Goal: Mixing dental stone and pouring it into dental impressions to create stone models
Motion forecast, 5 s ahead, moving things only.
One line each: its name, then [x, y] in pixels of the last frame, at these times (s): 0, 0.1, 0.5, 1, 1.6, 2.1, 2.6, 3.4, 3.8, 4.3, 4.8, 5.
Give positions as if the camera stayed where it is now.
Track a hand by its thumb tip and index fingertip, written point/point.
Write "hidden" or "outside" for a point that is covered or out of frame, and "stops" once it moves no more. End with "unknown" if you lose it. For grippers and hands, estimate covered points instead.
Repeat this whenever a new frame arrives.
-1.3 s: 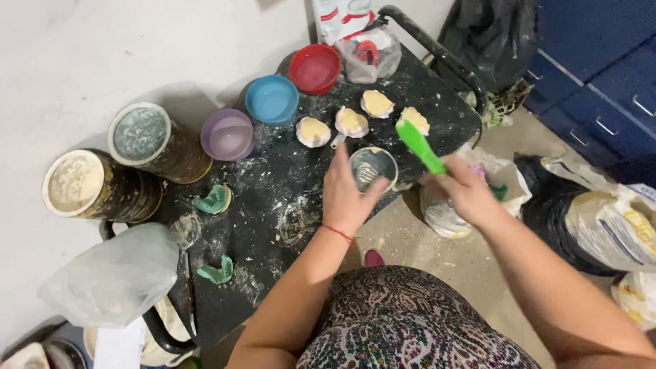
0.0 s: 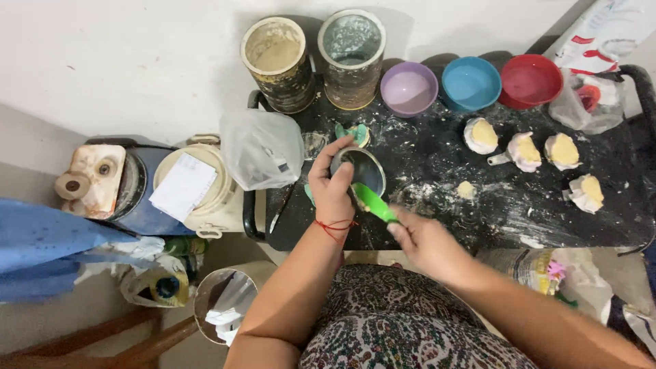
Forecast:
gray rubber mixing bowl: [359, 173] [359, 169] [383, 173] [363, 173] [348, 215] [305, 239] [301, 236] [308, 227] [372, 197] [464, 192] [472, 197] [472, 197]
green plastic spatula: [378, 206] [372, 210] [401, 183] [390, 206] [383, 180] [330, 154] [335, 153] [345, 157] [432, 198] [481, 180] [481, 191] [481, 191]
left hand: [352, 162]/[349, 139] [347, 162]/[345, 134] [360, 145]/[376, 139] [376, 170]/[362, 141] [342, 180]/[352, 182] [287, 211]/[311, 210] [282, 206]/[307, 205] [286, 197]/[313, 196] [345, 175]/[368, 168] [444, 194]/[443, 184] [471, 226]/[468, 198] [536, 260]/[562, 241]
right hand: [393, 232]/[389, 220] [391, 235]/[378, 222] [424, 189]/[412, 181] [413, 221]/[409, 222] [409, 179]/[387, 175] [340, 171]/[338, 153] [335, 166]/[338, 150] [349, 176]/[348, 159] [437, 215]/[424, 209] [483, 197]/[486, 191] [571, 251]/[565, 271] [586, 304]/[590, 330]

